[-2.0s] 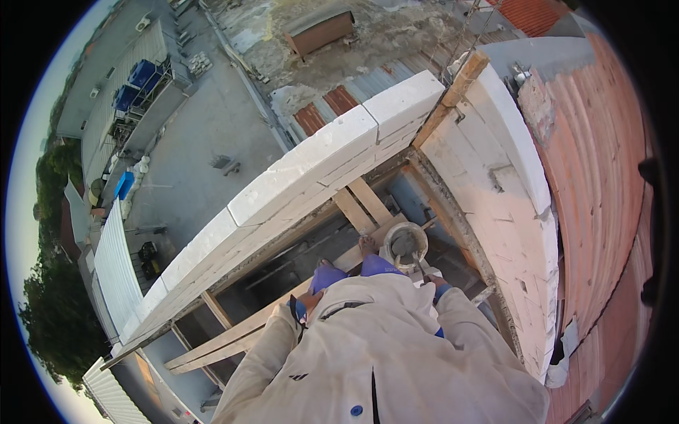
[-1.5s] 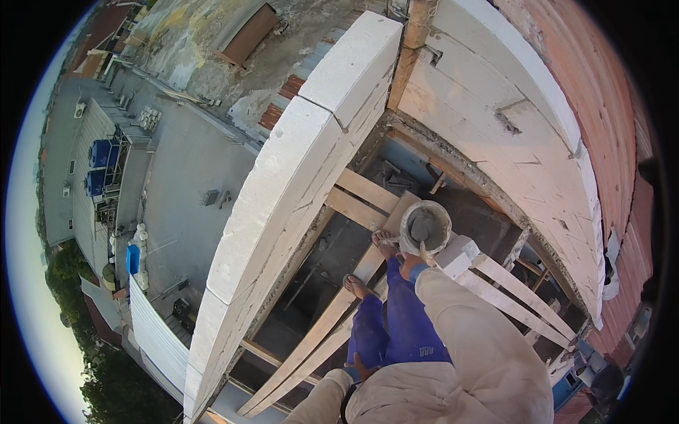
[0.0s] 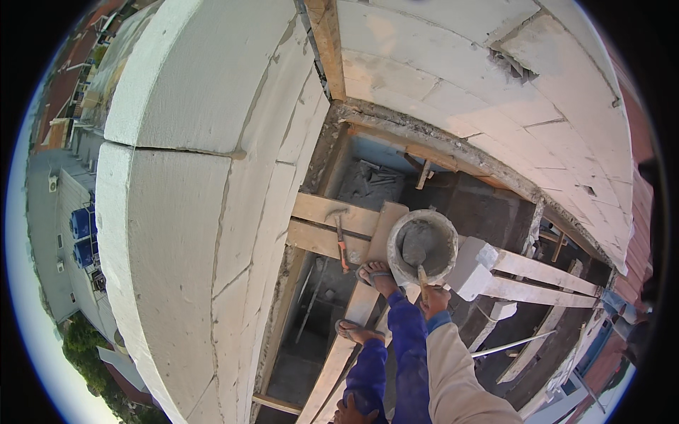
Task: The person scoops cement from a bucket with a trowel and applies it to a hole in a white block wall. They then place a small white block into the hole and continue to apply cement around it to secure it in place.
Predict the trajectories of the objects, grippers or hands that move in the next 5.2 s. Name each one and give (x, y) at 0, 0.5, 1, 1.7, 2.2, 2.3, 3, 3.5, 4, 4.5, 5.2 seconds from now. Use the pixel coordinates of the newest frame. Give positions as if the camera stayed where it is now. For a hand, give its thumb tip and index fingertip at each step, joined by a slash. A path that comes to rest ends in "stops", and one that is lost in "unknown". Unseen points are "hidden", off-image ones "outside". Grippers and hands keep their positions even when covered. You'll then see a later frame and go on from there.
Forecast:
cement bucket: (422, 247) (424, 246) (432, 272) (461, 299) (489, 327) (495, 336) (514, 336) (506, 287) (507, 289) (502, 287) (493, 356)
wooden-handled trowel: (418, 262) (425, 260) (443, 275) (477, 305) (506, 332) (512, 338) hidden hidden (530, 311) (539, 308) (505, 370)
left hand: (381, 411)/(351, 395) (382, 409)/(356, 394) (375, 420)/(356, 405) outside/(315, 423) (323, 423)/(319, 412) outside/(305, 414) (211, 389)/(185, 371) (157, 253)/(124, 228) (174, 274)/(148, 243) (172, 282)/(152, 250) (177, 220)/(170, 199)
right hand: (429, 285)/(439, 287) (432, 281)/(438, 282) (451, 277)/(455, 284) (417, 311)/(433, 315) (521, 324)/(528, 333) (531, 336)/(534, 344) (508, 361)/(513, 359) (512, 333)/(520, 330) (553, 348)/(570, 346) (561, 359)/(585, 346) (499, 397)/(501, 403)

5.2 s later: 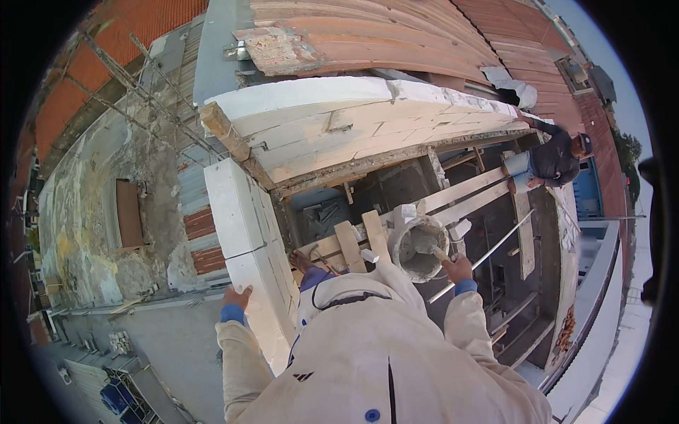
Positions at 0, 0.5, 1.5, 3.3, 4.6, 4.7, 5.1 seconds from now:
cement bucket: (420, 248) (447, 308) (480, 253) (423, 301) (438, 256) (438, 257) (448, 244)
wooden-handled trowel: (433, 249) (447, 305) (481, 253) (422, 299) (438, 256) (437, 258) (447, 242)
left hand: (251, 288)/(236, 285) (249, 255)/(223, 243) (331, 287)/(315, 278) (375, 299)/(365, 265) (360, 284)/(350, 261) (360, 283)/(352, 260) (363, 280)/(355, 258)
right hand: (443, 262)/(451, 264) (454, 305)/(455, 310) (484, 255)/(483, 265) (421, 301)/(420, 308) (440, 265)/(438, 272) (439, 266)/(438, 273) (447, 249)/(444, 256)

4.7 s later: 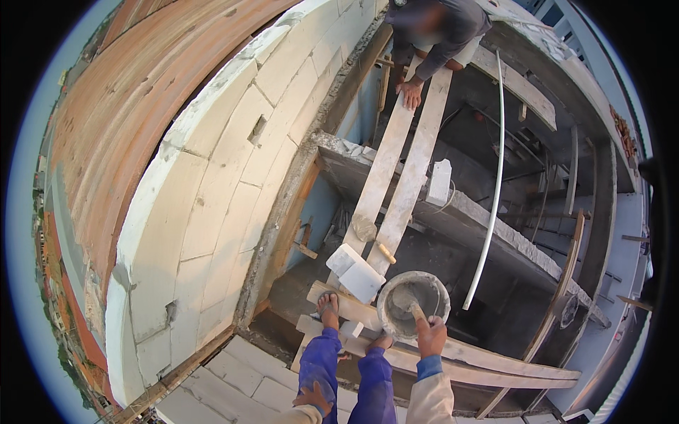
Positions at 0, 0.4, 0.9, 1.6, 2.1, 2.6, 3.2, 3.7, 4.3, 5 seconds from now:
cement bucket: (413, 304) (416, 270) (409, 328) outside (327, 420) outside outside outside outside outside
wooden-handled trowel: (412, 306) (414, 269) (407, 338) outside outside outside outside outside outside (306, 369)
left hand: (332, 403)/(313, 382) (332, 401)/(314, 379) (346, 376)/(326, 352) (368, 419)/(314, 382) outside/(305, 409) outside outside outside outside outside
right hand: (420, 319)/(426, 325) (420, 281)/(424, 290) (430, 359)/(441, 349) outside outside outside outside outside outside (351, 398)/(345, 372)

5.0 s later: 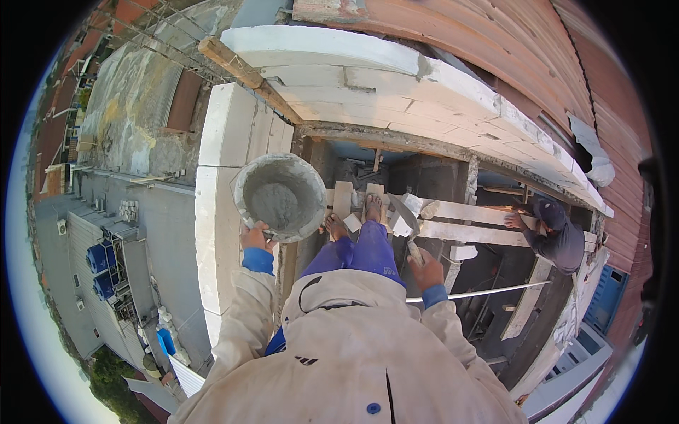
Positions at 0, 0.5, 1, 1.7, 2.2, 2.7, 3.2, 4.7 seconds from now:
cement bucket: (280, 198) (307, 200) (313, 163) (305, 149) (306, 144) (299, 132) (306, 140) (302, 148)
wooden-handled trowel: (408, 225) (364, 184) (342, 155) (333, 146) (326, 157) (333, 149) (354, 136) (364, 97)
left hand: (263, 224)/(255, 216) (294, 219)/(289, 210) (300, 178)/(298, 169) (294, 163)/(288, 150) (297, 161)/(288, 148) (293, 155)/(284, 146) (297, 158)/(289, 145) (289, 167)/(283, 158)
right hand: (409, 260)/(417, 248) (376, 208)/(382, 199) (358, 166)/(359, 157) (356, 149)/(349, 145) (342, 168)/(336, 158) (352, 157)/(345, 164) (377, 145)/(370, 139) (369, 115)/(364, 110)

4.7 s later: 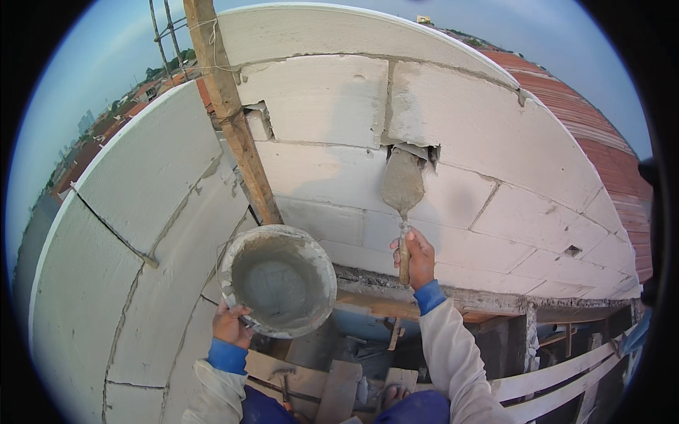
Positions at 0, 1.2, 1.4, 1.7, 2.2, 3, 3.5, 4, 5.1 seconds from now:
cement bucket: (278, 281) (327, 265) (318, 270) (305, 271) (291, 265) (297, 276) (321, 279) (280, 341) (259, 373)
wooden-handled trowel: (403, 198) (366, 251) (345, 279) (332, 294) (396, 241) (408, 201) (413, 273) (276, 365) (276, 365)
small white block: outside outside outside outside outside outside outside outside (416, 190)
left hand: (245, 309)/(240, 290) (293, 292)/(287, 261) (279, 297)/(271, 263) (270, 300)/(260, 267) (256, 295)/(252, 273) (261, 299)/(259, 281) (287, 291)/(287, 280) (244, 352)/(245, 338) (247, 402)/(246, 391)
right hand: (411, 232)/(401, 227) (403, 247)/(396, 236) (378, 274)/(365, 265) (362, 307)/(351, 293) (391, 282)/(402, 271) (417, 218)/(400, 221) (425, 282)/(417, 298) (365, 355)/(362, 355) (414, 207)/(437, 186)

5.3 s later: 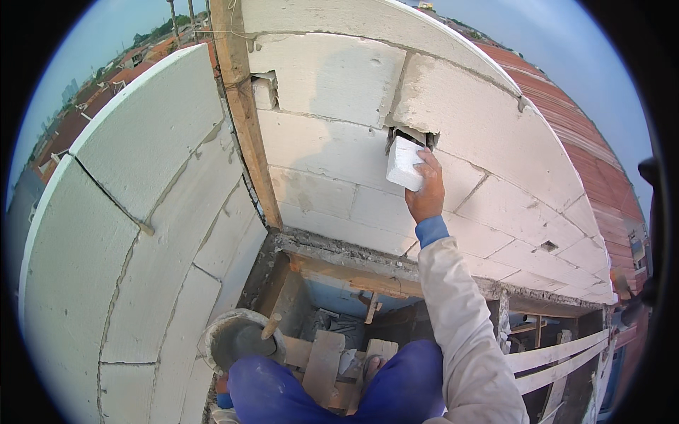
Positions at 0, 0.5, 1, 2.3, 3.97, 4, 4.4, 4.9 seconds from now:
cement bucket: (243, 341) (245, 346) (247, 346) (283, 358) stops
wooden-handled trowel: (263, 335) (263, 335) (263, 335) (263, 335) (324, 358) (320, 361) (398, 331) (429, 358)
small white block: (405, 163) (376, 233) (341, 381) (355, 325) (245, 320) (245, 320) (273, 309) (396, 352)
left hand: (233, 369)/(232, 359) (229, 375)/(230, 368) (226, 375)/(228, 366) (229, 364)/(213, 348) (232, 317)/(237, 301) (232, 317)/(238, 302) (265, 318)/(265, 289) (384, 372)/(400, 341)
right hand: (408, 175)/(417, 167) (380, 244)/(393, 222) (346, 388)/(341, 375) (362, 331)/(358, 316) (372, 367)/(368, 352) (362, 369)/(358, 355) (416, 360)/(419, 354) (413, 393)/(422, 391)

